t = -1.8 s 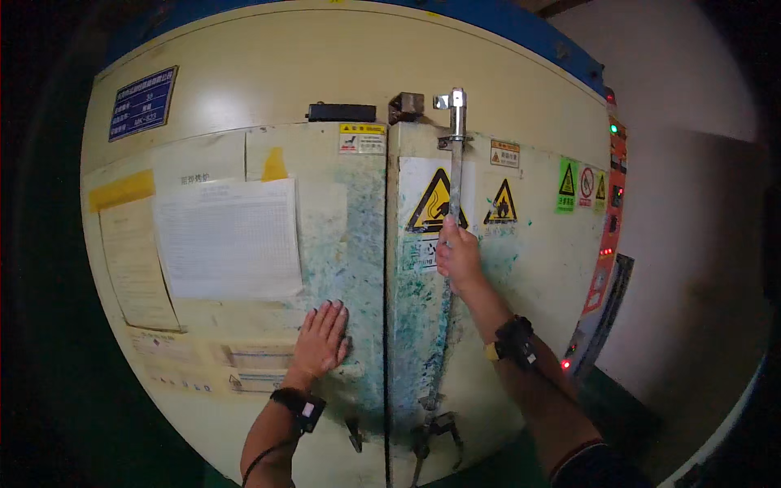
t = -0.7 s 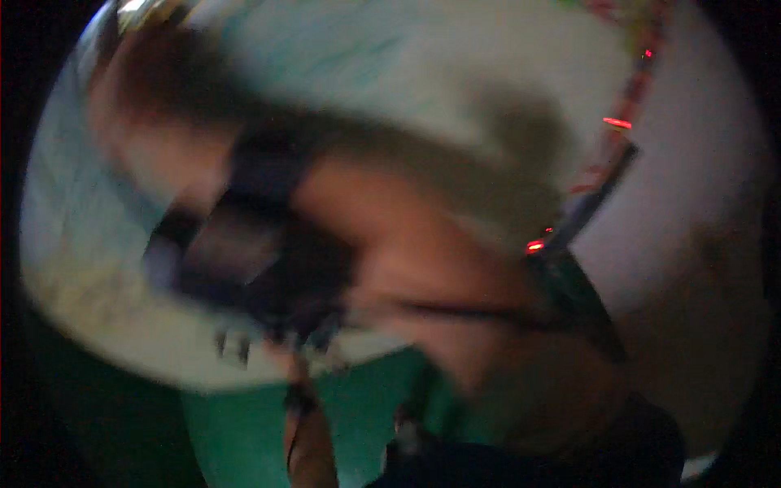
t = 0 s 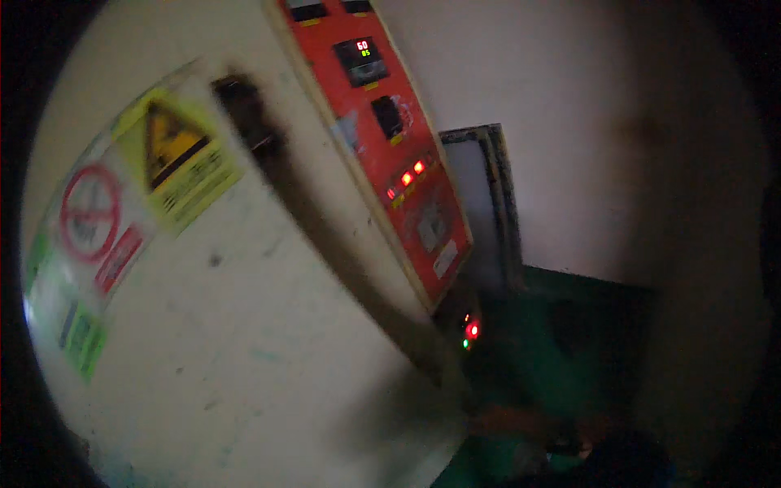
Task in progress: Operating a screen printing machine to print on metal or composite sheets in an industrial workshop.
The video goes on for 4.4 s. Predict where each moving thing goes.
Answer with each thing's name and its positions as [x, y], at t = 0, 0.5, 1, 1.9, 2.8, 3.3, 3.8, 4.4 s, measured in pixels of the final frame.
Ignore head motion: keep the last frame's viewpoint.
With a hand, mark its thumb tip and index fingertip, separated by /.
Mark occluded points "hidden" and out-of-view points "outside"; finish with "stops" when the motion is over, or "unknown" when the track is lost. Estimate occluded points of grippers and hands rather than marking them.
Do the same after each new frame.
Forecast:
left hand: [367, 481]/[369, 480] [399, 473]/[403, 477] outside unknown
right hand: [467, 437]/[461, 425] [477, 371]/[471, 364] [430, 487]/[422, 482] unknown

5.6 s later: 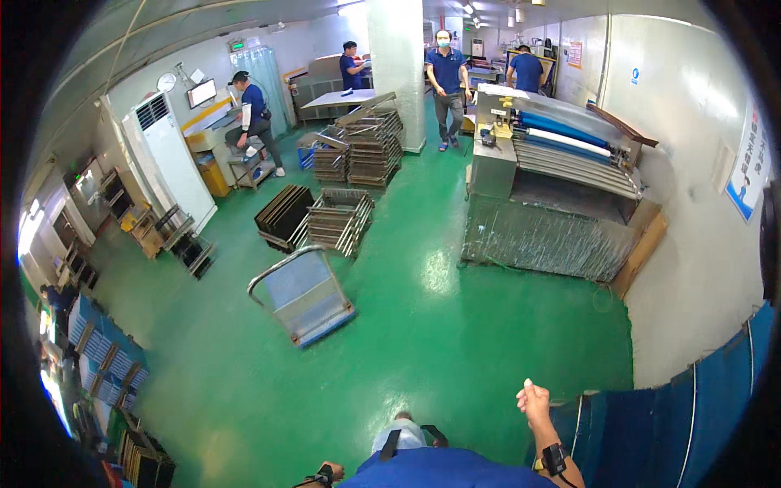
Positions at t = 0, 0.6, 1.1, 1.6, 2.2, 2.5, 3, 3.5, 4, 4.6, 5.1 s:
left hand: [343, 469]/[342, 473] [380, 311]/[382, 317] [374, 361]/[371, 364] [435, 334]/[438, 339] [470, 345]/[469, 348] [472, 323]/[468, 331] [525, 158]/[519, 151] [507, 124]/[506, 130] [492, 118]/[500, 125] [433, 172]/[426, 171] [354, 196]/[354, 197]
right hand: [529, 381]/[519, 398] [515, 273]/[510, 283] [494, 187]/[496, 183] [477, 161]/[474, 155] [454, 222]/[450, 221] [440, 223]/[437, 224] [449, 223]/[446, 223] [462, 214]/[458, 215] [477, 221]/[473, 222] [464, 218]/[463, 218] [393, 194]/[396, 197]

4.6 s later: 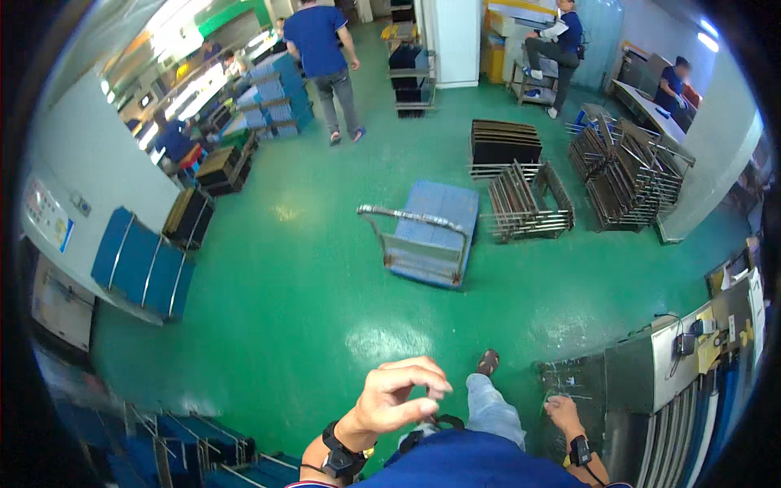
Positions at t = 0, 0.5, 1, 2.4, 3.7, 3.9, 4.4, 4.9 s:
slotted metal rack: [637, 152] [637, 152] [637, 152] [637, 152] [663, 108] [673, 117] [699, 200] [712, 224]
left hand: [435, 403]/[441, 387] [479, 245]/[479, 246] [555, 173]/[553, 176] [628, 128]/[619, 124] [656, 106]/[652, 101] [669, 111]/[666, 105] [708, 154]/[709, 153] [731, 193]/[731, 192]
right hand: [548, 401]/[550, 398] [555, 286]/[555, 291] [610, 265]/[610, 270] [688, 159]/[688, 162] [691, 145]/[693, 151] [699, 165]/[700, 171] [701, 220]/[701, 223] [709, 245]/[709, 247]

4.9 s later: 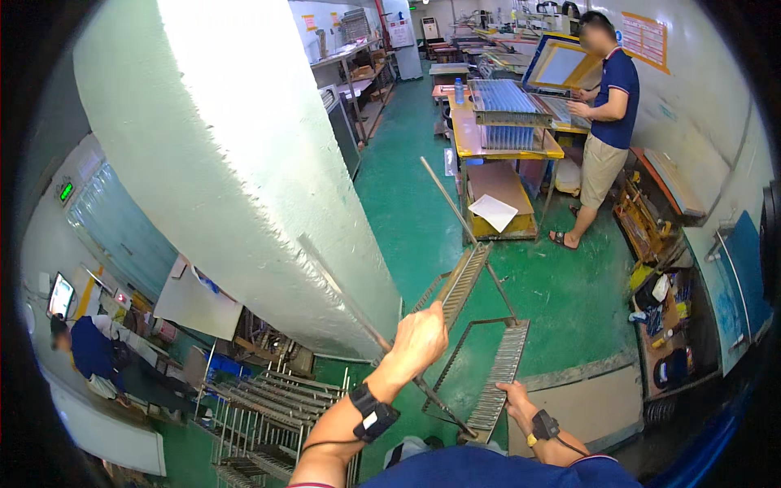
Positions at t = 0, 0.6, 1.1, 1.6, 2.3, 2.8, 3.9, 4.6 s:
slotted metal rack: [458, 335] [451, 223] [405, 167] [394, 139] [386, 100] [409, 86] [429, 77] [445, 68]
left hand: [440, 320]/[437, 314] [440, 166]/[440, 165] [392, 119]/[393, 116] [376, 103]/[379, 100] [368, 77]/[369, 77] [386, 75]/[386, 75] [408, 71]/[408, 73] [430, 68]/[432, 68]
right hand: [498, 385]/[500, 380] [473, 267]/[471, 270] [431, 199]/[431, 200] [419, 158]/[420, 160] [407, 107]/[406, 110] [425, 86]/[427, 86] [439, 70]/[443, 72] [441, 59]/[446, 58]

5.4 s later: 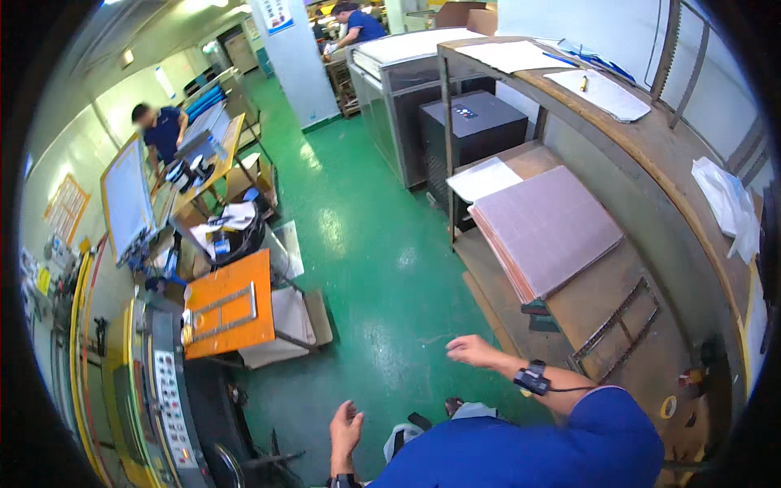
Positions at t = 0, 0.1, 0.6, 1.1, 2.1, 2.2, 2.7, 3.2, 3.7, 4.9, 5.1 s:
printed form in plastic sleeve: [483, 179] [483, 179] [483, 179] [479, 174] [450, 166] [450, 161] [449, 159] [454, 168] [458, 178] [520, 84] [554, 94]
left hand: [361, 415]/[349, 402] [373, 379]/[364, 366] [432, 220]/[433, 223] [456, 199]/[455, 203] [414, 195]/[416, 204] [411, 197]/[413, 206] [397, 175]/[401, 177] [397, 175]/[403, 176] [401, 172]/[404, 175] [459, 34]/[465, 29] [488, 33]/[490, 26]
right hand: [450, 355]/[447, 350] [467, 330]/[465, 325] [502, 287]/[502, 287] [515, 290]/[510, 290] [485, 186]/[485, 190] [483, 180]/[482, 183] [480, 149]/[477, 147] [482, 147]/[479, 145] [483, 150]/[481, 146] [540, 278]/[547, 277] [545, 301]/[556, 302]

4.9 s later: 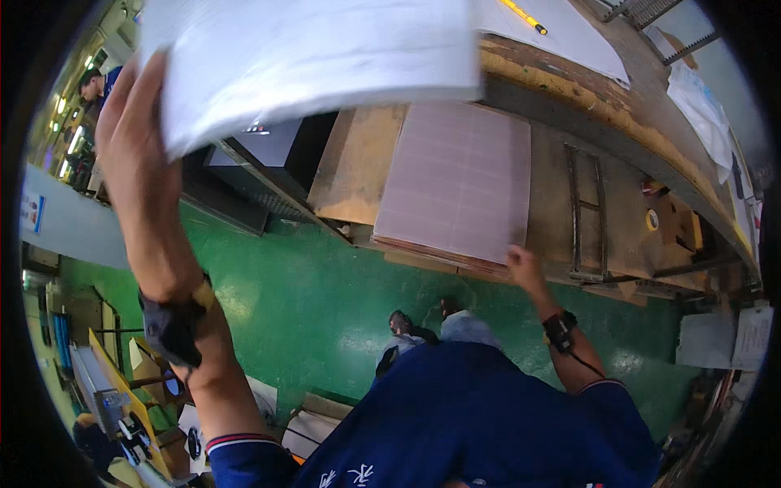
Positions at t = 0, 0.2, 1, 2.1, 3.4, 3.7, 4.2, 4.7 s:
printed form in plastic sleeve: [311, 49] [360, 28] [307, 45] stops
pink composite panel: [455, 181] [455, 181] [452, 216] [448, 199] [331, 443] [327, 447] [315, 435] [312, 417]
left hand: [158, 76]/[165, 50] [221, 11]/outside [376, 244]/[356, 230] [368, 312]/[360, 298] outside outside outside [357, 486]/[351, 477]
right hand: [504, 258]/[507, 249] [512, 259]/[520, 249] [517, 264]/[522, 252] [545, 222]/[541, 211] [483, 398]/[478, 368] [485, 406]/[483, 374] [485, 412]/[490, 380] [480, 413]/[483, 390]

